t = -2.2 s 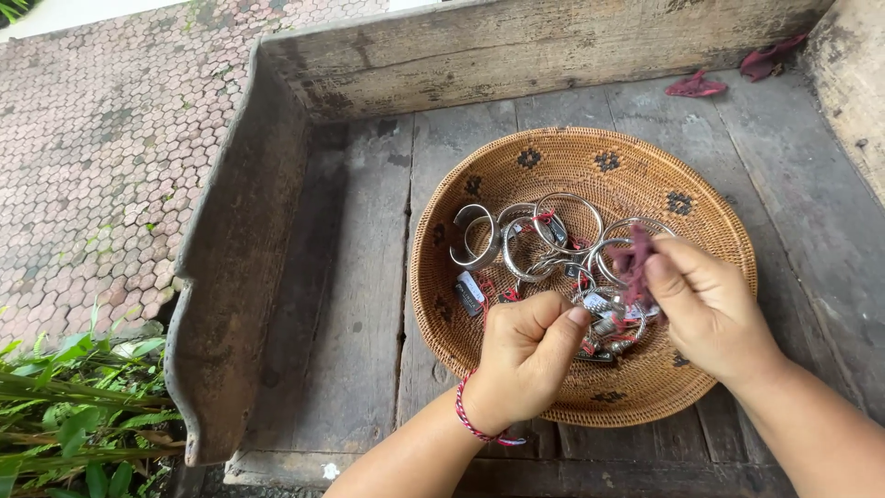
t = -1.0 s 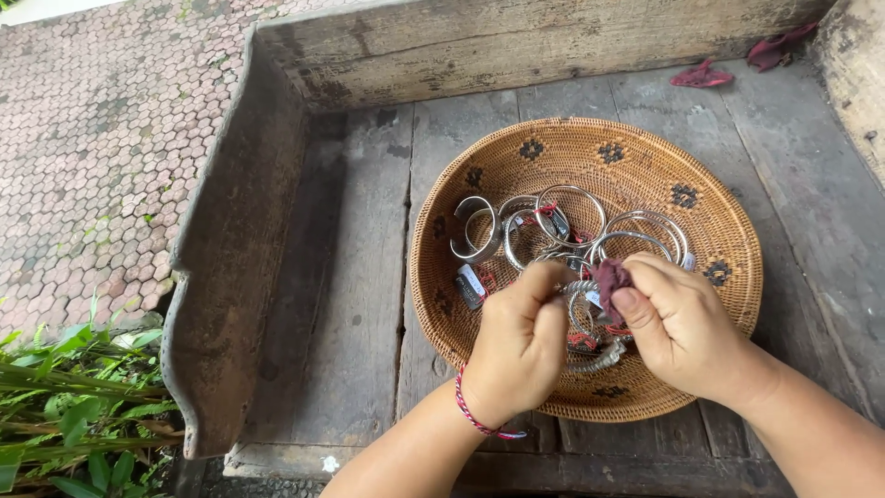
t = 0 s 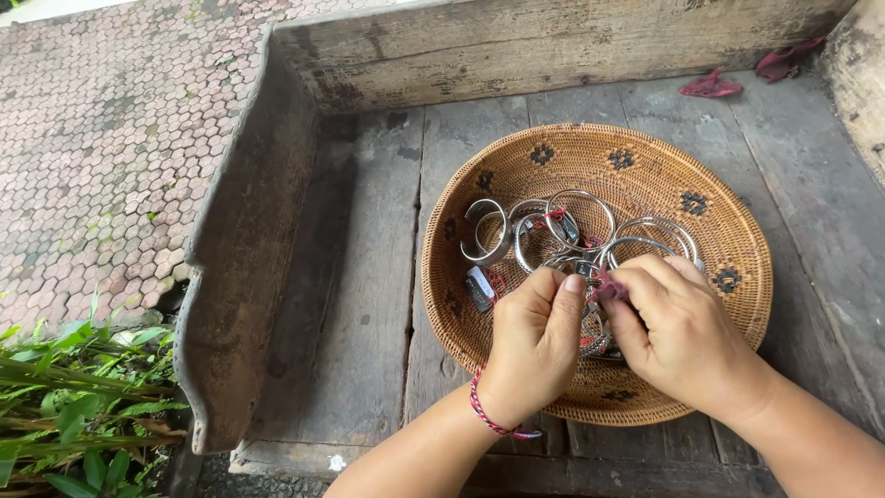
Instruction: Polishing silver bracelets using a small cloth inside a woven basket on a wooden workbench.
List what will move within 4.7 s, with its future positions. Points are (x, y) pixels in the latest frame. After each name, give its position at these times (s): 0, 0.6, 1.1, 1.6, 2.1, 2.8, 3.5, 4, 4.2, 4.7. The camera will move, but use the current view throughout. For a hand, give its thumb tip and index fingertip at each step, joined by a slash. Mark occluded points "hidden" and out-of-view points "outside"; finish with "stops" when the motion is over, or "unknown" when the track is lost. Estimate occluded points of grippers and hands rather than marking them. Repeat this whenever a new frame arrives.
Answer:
braided silver bracelet with tag: (586, 297) (605, 301) (589, 293) (598, 299) (624, 307) (643, 307) (640, 298) (621, 307) (635, 299) (634, 313)
small maroon polishing cloth: (608, 288) (632, 292) (602, 290) (644, 266) (652, 262) (685, 257) (683, 262) (656, 298) (730, 238) (663, 280)
left hand: (577, 281)/(562, 321) (593, 293)/(588, 325) (580, 282)/(578, 319) (581, 279)/(581, 322) (599, 300)/(593, 337) (597, 304)/(607, 311) (584, 299)/(601, 293) (621, 321)/(618, 314) (603, 310)/(605, 303) (614, 326)/(610, 311)
right hand: (609, 300)/(611, 283) (634, 306)/(631, 296) (606, 295)/(604, 263) (654, 274)/(628, 283) (668, 256)/(635, 266) (706, 256)/(662, 251) (703, 262)/(656, 246) (654, 308)/(646, 300) (751, 250)/(706, 237) (678, 280)/(653, 275)

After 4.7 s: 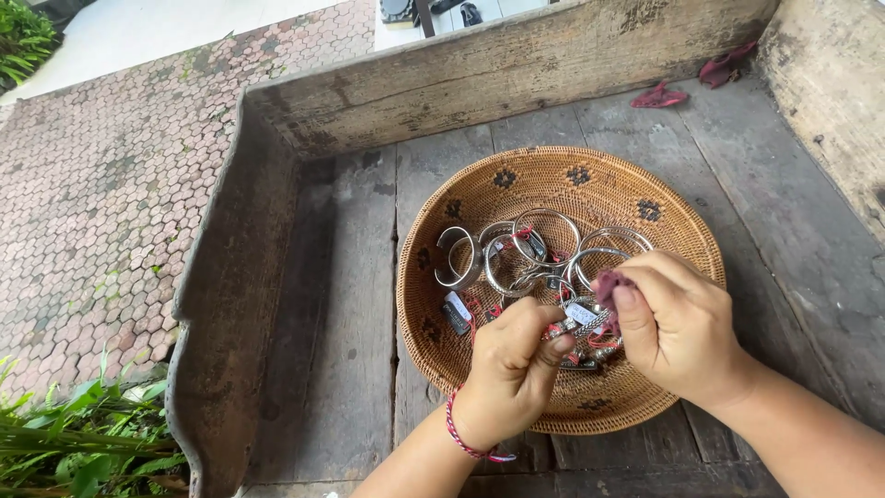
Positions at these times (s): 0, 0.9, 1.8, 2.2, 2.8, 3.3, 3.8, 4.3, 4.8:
braided silver bracelet with tag: (584, 324) (582, 320) (550, 315) (554, 311) (547, 312) (566, 319) (574, 332) stops
small maroon polishing cloth: (610, 289) (604, 321) (570, 323) (573, 329) (565, 322) (586, 289) (596, 288) (598, 285) (598, 293)
left hand: (563, 338)/(565, 323) (573, 337)/(582, 340) (568, 342)/(537, 370) (565, 340)/(549, 362) (558, 337)/(533, 366) (552, 336)/(549, 355) (549, 328)/(537, 363) (547, 320)/(532, 359) (543, 319)/(534, 361)
right hand: (620, 289)/(603, 285) (606, 313)/(582, 294) (576, 332)/(555, 298) (581, 340)/(560, 295) (571, 330)/(555, 300) (591, 295)/(576, 275) (600, 287)/(604, 291) (604, 289)/(594, 292) (603, 294)/(584, 273)

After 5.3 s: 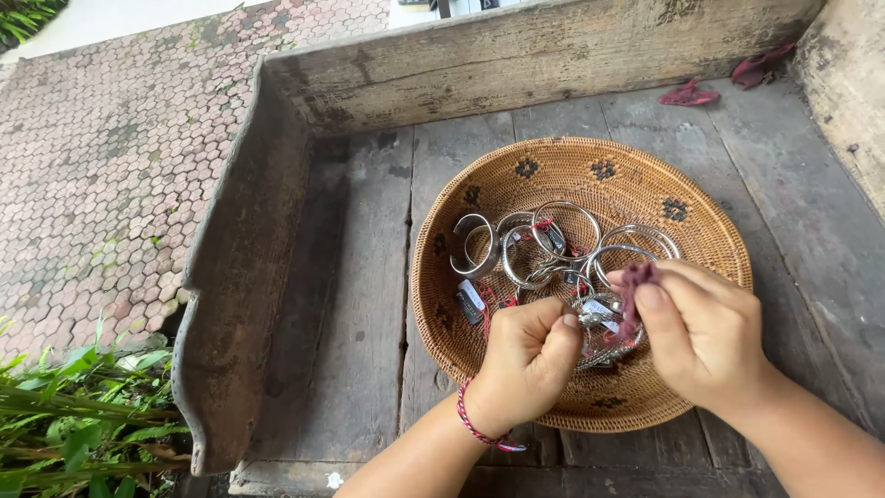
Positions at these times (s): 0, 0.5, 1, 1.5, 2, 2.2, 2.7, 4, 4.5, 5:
braided silver bracelet with tag: (600, 329) (590, 317) (595, 315) (575, 306) (574, 304) (596, 317) (575, 315) (593, 331) stops
small maroon polishing cloth: (636, 288) (629, 320) (650, 269) (590, 331) (594, 321) (614, 299) (593, 328) (620, 289) (615, 287) (627, 268)
left hand: (571, 321)/(557, 356) (599, 344)/(586, 349) (599, 348)/(592, 345) (590, 342)/(565, 355) (588, 337)/(567, 356) (582, 332)/(564, 349) (585, 325)/(574, 347) (569, 312)/(560, 348) stops
right hand: (650, 288)/(623, 320) (653, 310)/(611, 283) (667, 261)/(642, 249) (609, 336)/(591, 307) (606, 315)/(593, 296) (628, 310)/(608, 281) (610, 321)/(582, 302) (631, 298)/(605, 275) (641, 298)/(607, 270) (644, 266)/(643, 297)

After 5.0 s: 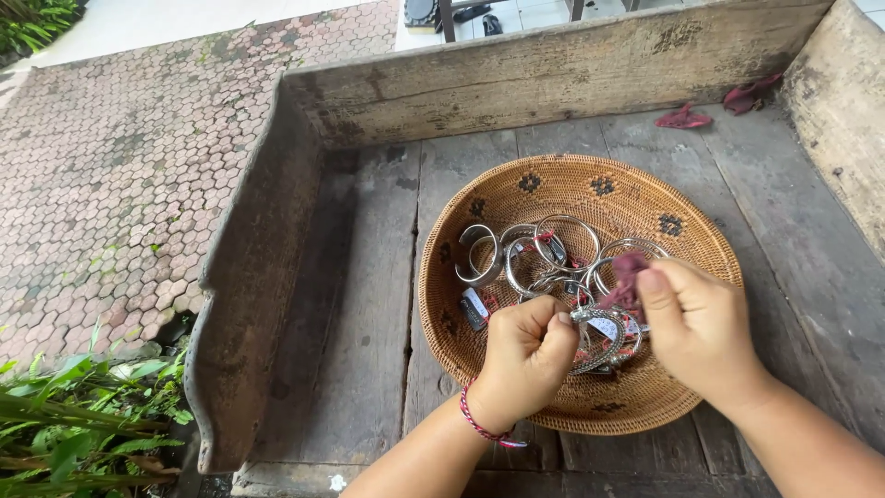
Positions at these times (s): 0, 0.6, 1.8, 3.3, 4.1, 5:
braided silver bracelet with tag: (596, 339) (595, 333) (614, 333) (620, 325) (604, 311) (612, 314)
small maroon polishing cloth: (626, 278) (626, 285) (650, 266) (628, 282) (617, 293) (626, 281)
left hand: (566, 317)/(562, 348) (564, 318)/(564, 351) (589, 327)/(593, 350) (596, 340)/(606, 337) (588, 321)/(594, 326) (586, 319)/(590, 329)
right hand: (643, 276)/(642, 306) (652, 293)/(611, 286) (667, 266)/(644, 263) (653, 280)/(644, 295) (634, 305)/(620, 298) (640, 283)/(632, 296)

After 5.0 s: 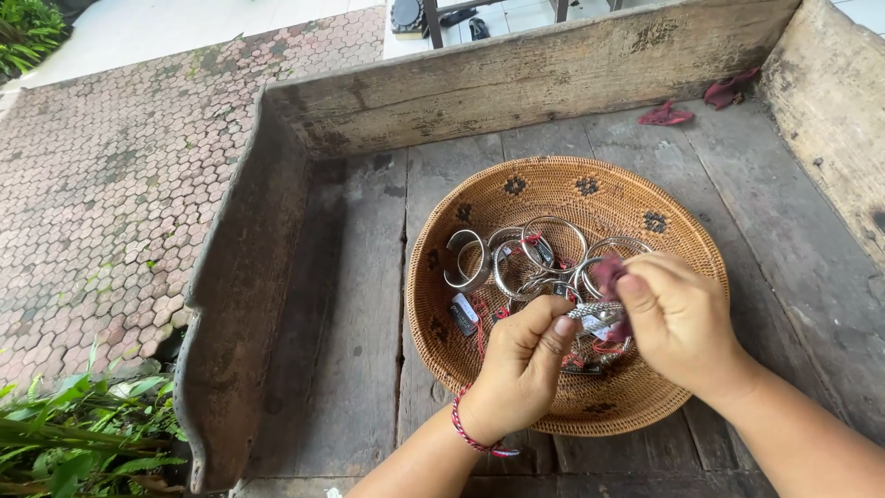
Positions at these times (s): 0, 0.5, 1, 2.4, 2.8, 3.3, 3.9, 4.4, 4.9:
braided silver bracelet with tag: (596, 314) (589, 316) (596, 322) (577, 314) (587, 310) (607, 319) (598, 319) stops
small maroon polishing cloth: (610, 281) (594, 284) (597, 280) (597, 288) (628, 303) (628, 283) (619, 281) (593, 313) (622, 276)
left hand: (571, 321)/(576, 330) (573, 322)/(580, 329) (573, 325)/(585, 313) (567, 322)/(575, 335) (541, 317)/(560, 321) (585, 338)/(605, 346) (575, 331)/(585, 333) (582, 337)/(571, 357) (574, 331)/(584, 337)
right hand: (622, 282)/(617, 294) (604, 296)/(590, 289) (611, 293)/(600, 288) (602, 314)/(595, 282) (635, 277)/(589, 293) (647, 275)/(616, 279) (630, 293)/(603, 286) (595, 334)/(587, 301) (629, 287)/(611, 263)

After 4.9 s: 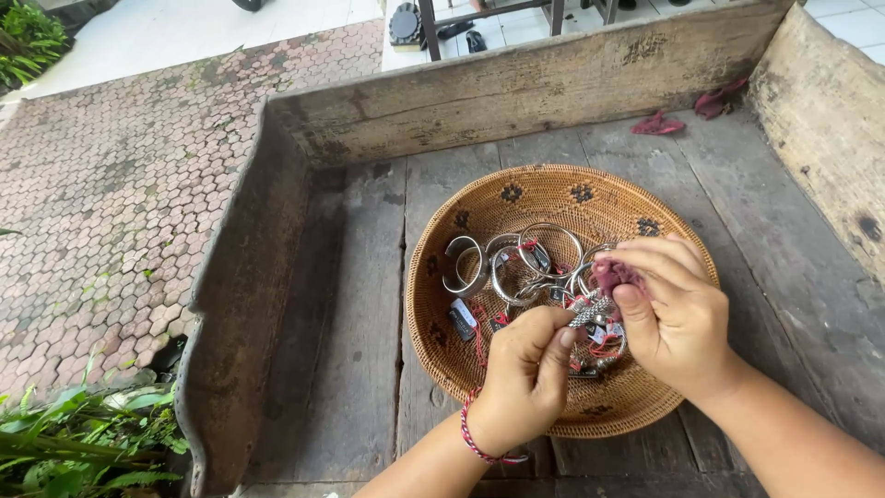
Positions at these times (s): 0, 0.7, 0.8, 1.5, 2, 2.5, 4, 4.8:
braided silver bracelet with tag: (592, 314) (597, 322) (597, 324) (587, 326) (590, 311) (603, 323) (559, 309) (576, 312)
small maroon polishing cloth: (615, 277) (608, 284) (603, 291) (596, 301) (615, 275) (618, 277) (618, 261) (599, 285)
left hand: (569, 331)/(580, 337) (579, 338)/(601, 348) (583, 335)/(602, 351) (579, 337)/(586, 342) (557, 320)/(571, 331) (569, 325)/(597, 321) (523, 295)/(536, 317) (556, 309)/(560, 338)
right hand: (622, 288)/(605, 265) (614, 292)/(610, 307) (611, 302)/(603, 304) (604, 315)/(587, 292) (623, 276)/(604, 281) (630, 272)/(611, 302) (626, 259)/(603, 281) (603, 301)/(601, 327)

